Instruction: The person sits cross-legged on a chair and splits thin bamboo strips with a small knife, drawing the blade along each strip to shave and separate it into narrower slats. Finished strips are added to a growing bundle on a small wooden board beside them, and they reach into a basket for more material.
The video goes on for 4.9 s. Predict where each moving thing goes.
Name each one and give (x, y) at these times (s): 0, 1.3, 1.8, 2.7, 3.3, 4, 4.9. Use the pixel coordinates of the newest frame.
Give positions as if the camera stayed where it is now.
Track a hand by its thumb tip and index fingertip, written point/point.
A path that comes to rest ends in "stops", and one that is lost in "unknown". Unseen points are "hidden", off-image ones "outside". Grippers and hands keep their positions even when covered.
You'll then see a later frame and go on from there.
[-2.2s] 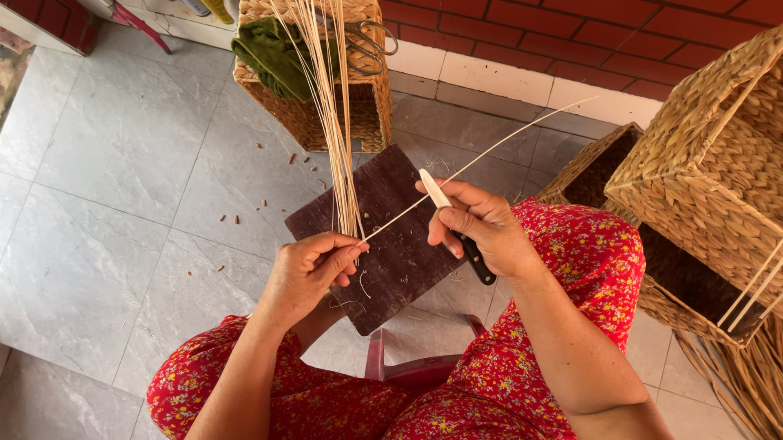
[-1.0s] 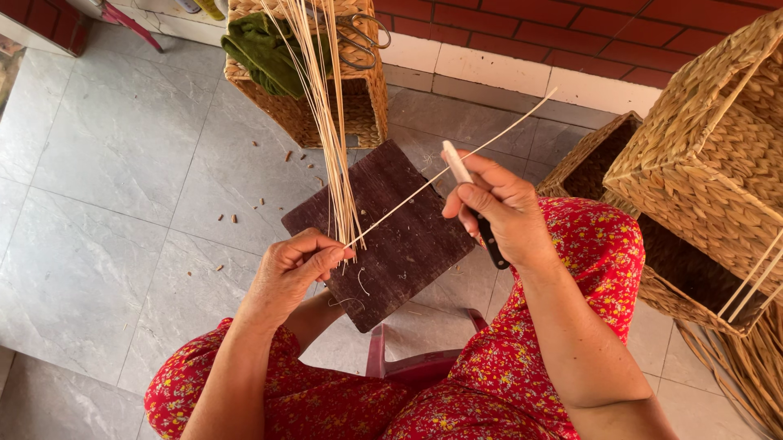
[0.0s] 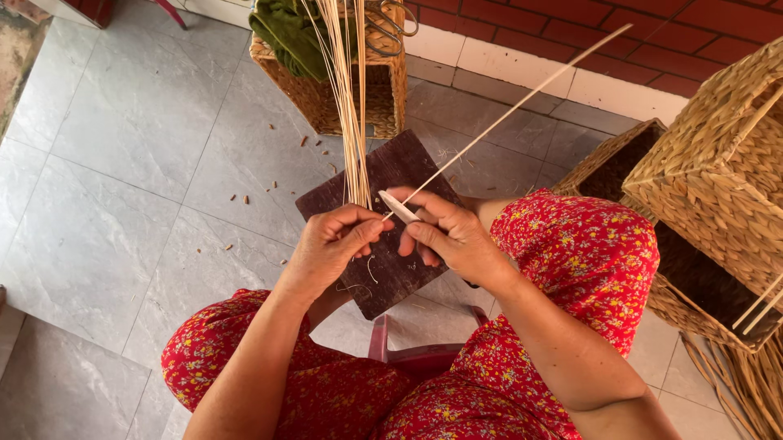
small black-handled knife: (427, 237) (535, 241) outside (617, 218) (512, 234) (405, 170) (354, 392)
thin bamboo strip: (502, 120) (519, 133) outside hidden hidden hidden hidden
thin bamboo strip: hidden hidden hidden hidden hidden (253, 144) (373, 274)
left hand: (377, 224)/(386, 226) (449, 197)/(453, 182) (448, 160)/(452, 152) (359, 118)/(356, 116) (313, 126)/(305, 131) (250, 165)/(264, 158) (291, 412)/(304, 403)
right hand: (412, 228)/(398, 190) (510, 217)/(500, 209) outside (618, 193)/(595, 169) (503, 209)/(487, 190) (380, 142)/(377, 132) (319, 378)/(295, 346)

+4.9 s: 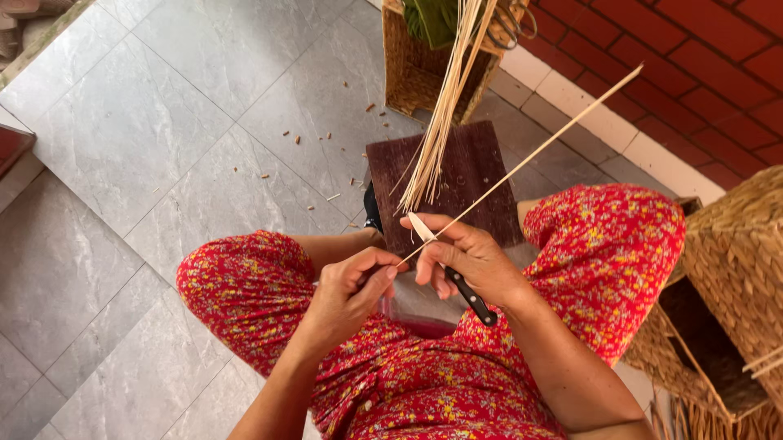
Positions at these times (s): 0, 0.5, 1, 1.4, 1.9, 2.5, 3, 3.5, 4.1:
small black-handled knife: (451, 269) (453, 330) (477, 350) (574, 321) (424, 423) (597, 329) (442, 414) (432, 414) (435, 430)
thin bamboo strip: (516, 169) (476, 193) (479, 279) (433, 313) (500, 311) (390, 343) (513, 301) (487, 286) (538, 321)
left hand: (392, 267)/(400, 267) (371, 313)/(381, 310) (360, 378)/(367, 378) (312, 413)/(319, 412) (344, 435)/(348, 428) outside (369, 420)/(370, 406) (382, 399)/(386, 394) (379, 419)/(378, 413)
right hand: (430, 245)/(407, 218) (437, 307)/(417, 271) (458, 322)/(438, 292) (582, 288)/(570, 254) (399, 394)/(375, 367) (609, 288)/(598, 271) (421, 388)/(400, 352) (409, 391)/(386, 365) (413, 411)/(390, 380)

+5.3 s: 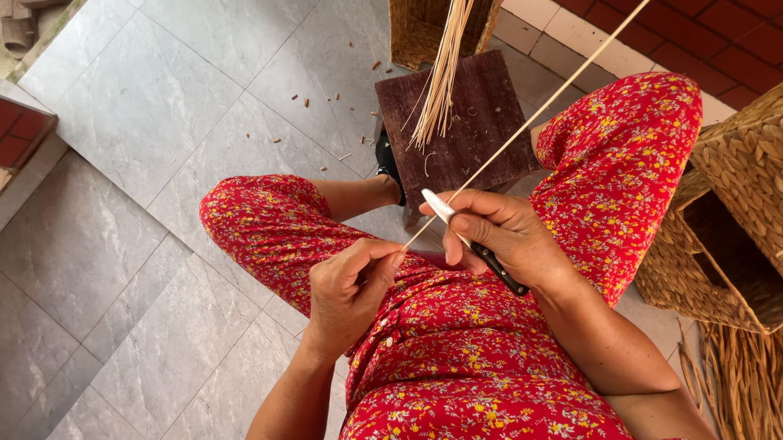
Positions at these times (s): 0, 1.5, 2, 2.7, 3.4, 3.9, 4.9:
small black-handled knife: (473, 242) (596, 181) (499, 218) (645, 159) (488, 219) (586, 172) (566, 170)
thin bamboo strip: (529, 122) (445, 135) (497, 155) (460, 147) (498, 140) (470, 186) (457, 191)
left hand: (399, 254)/(398, 249) (340, 259)/(343, 255) (372, 254)/(372, 252) (345, 257)/(347, 255) (376, 251)/(381, 253) (350, 265)/(354, 267) (344, 269)/(345, 274)
right hand: (456, 218)/(430, 210) (600, 147)/(585, 109) (483, 191)/(460, 172) (669, 112)/(655, 84) (468, 193)/(445, 175) (588, 136)/(572, 112) (567, 130)/(552, 112)

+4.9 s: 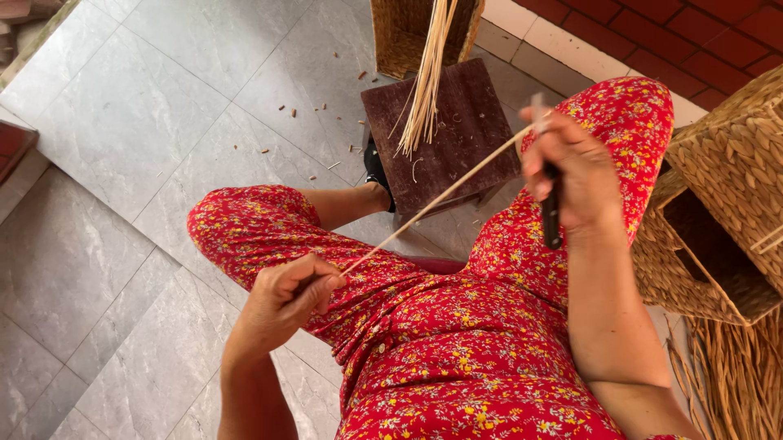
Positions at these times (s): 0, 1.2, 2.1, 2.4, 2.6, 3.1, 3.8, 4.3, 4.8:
small black-handled knife: (547, 172) (470, 220) (463, 220) (512, 187) (555, 170) (443, 245) (542, 177) (512, 199) (435, 232)
thin bamboo strip: (443, 196) (397, 191) (473, 150) (463, 171) (455, 184) (477, 137) (454, 180) (425, 110) (415, 100)
left hand: (333, 276)/(334, 281) (345, 234)/(346, 218) (371, 248)/(379, 240) (363, 258)/(372, 250) (355, 261)/(363, 253) (378, 243)/(386, 235) (358, 257)/(363, 247) (366, 231)/(376, 221) (413, 218)/(415, 213)
right hand: (547, 134)/(531, 117) (455, 194)/(433, 172) (445, 195)/(425, 176) (501, 157)/(486, 138) (551, 134)/(540, 112) (423, 229)/(397, 204) (535, 140)/(522, 121) (501, 169)/(496, 129) (422, 233)/(412, 172)

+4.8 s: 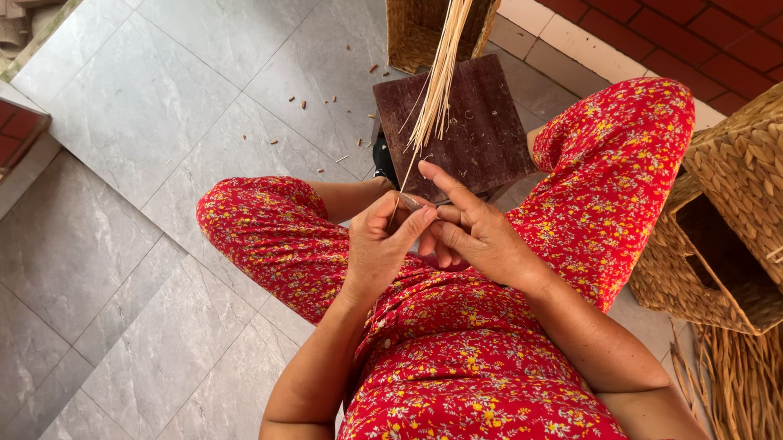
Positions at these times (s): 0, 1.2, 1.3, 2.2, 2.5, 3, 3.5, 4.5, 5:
small black-handled knife: (448, 227) (478, 216) (498, 205) (467, 230) (517, 195) (560, 189) (453, 236) (532, 200) (453, 238)
thin bamboo strip: (433, 92) (497, 140) (495, 152) (506, 133) (488, 166) (449, 137) (515, 128) (450, 118) (518, 108)
left hand: (426, 213)/(428, 208) (400, 242)/(412, 247) (396, 246)/(408, 251) (408, 238)/(417, 244) (388, 252)/(399, 260) (369, 243)/(383, 245) (403, 238)/(414, 228) (373, 235)/(385, 227) (410, 226)/(420, 217)
right hand: (435, 228)/(426, 166) (460, 196)/(442, 183) (482, 182)/(465, 169) (445, 212)/(426, 203) (506, 170)/(490, 158) (553, 160)/(542, 133) (432, 221)/(414, 206) (524, 173)/(514, 141) (434, 219)/(416, 203)

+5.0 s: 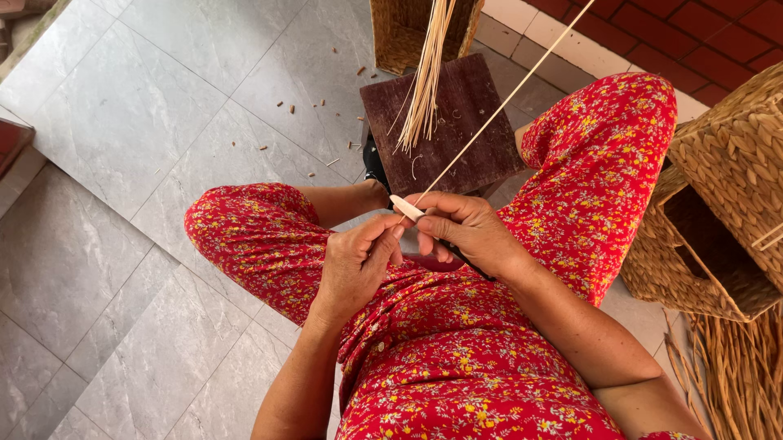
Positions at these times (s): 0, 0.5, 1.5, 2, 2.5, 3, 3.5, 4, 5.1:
small black-handled knife: (442, 238) (518, 189) (441, 241) (464, 229) (556, 177) (461, 239) (446, 242) (476, 222) (441, 250)
thin bamboo strip: (500, 108) (487, 159) (504, 111) (500, 131) (474, 179) (475, 102) (520, 108) (507, 136) (507, 108)
left hand: (398, 228)/(408, 219) (377, 251)/(388, 245) (394, 241)/(408, 243) (390, 249)/(402, 256) (359, 263)/(371, 270) (391, 230)/(405, 235) (397, 234)/(410, 244) (388, 250)/(398, 265) (398, 227)/(408, 235)
right hand: (422, 220)/(403, 205) (507, 163)/(492, 148) (424, 228)/(403, 218) (448, 210)/(426, 201) (553, 145)/(539, 129) (444, 224)/(423, 192) (429, 231)/(407, 215) (461, 203)/(442, 191) (421, 239)/(397, 208)

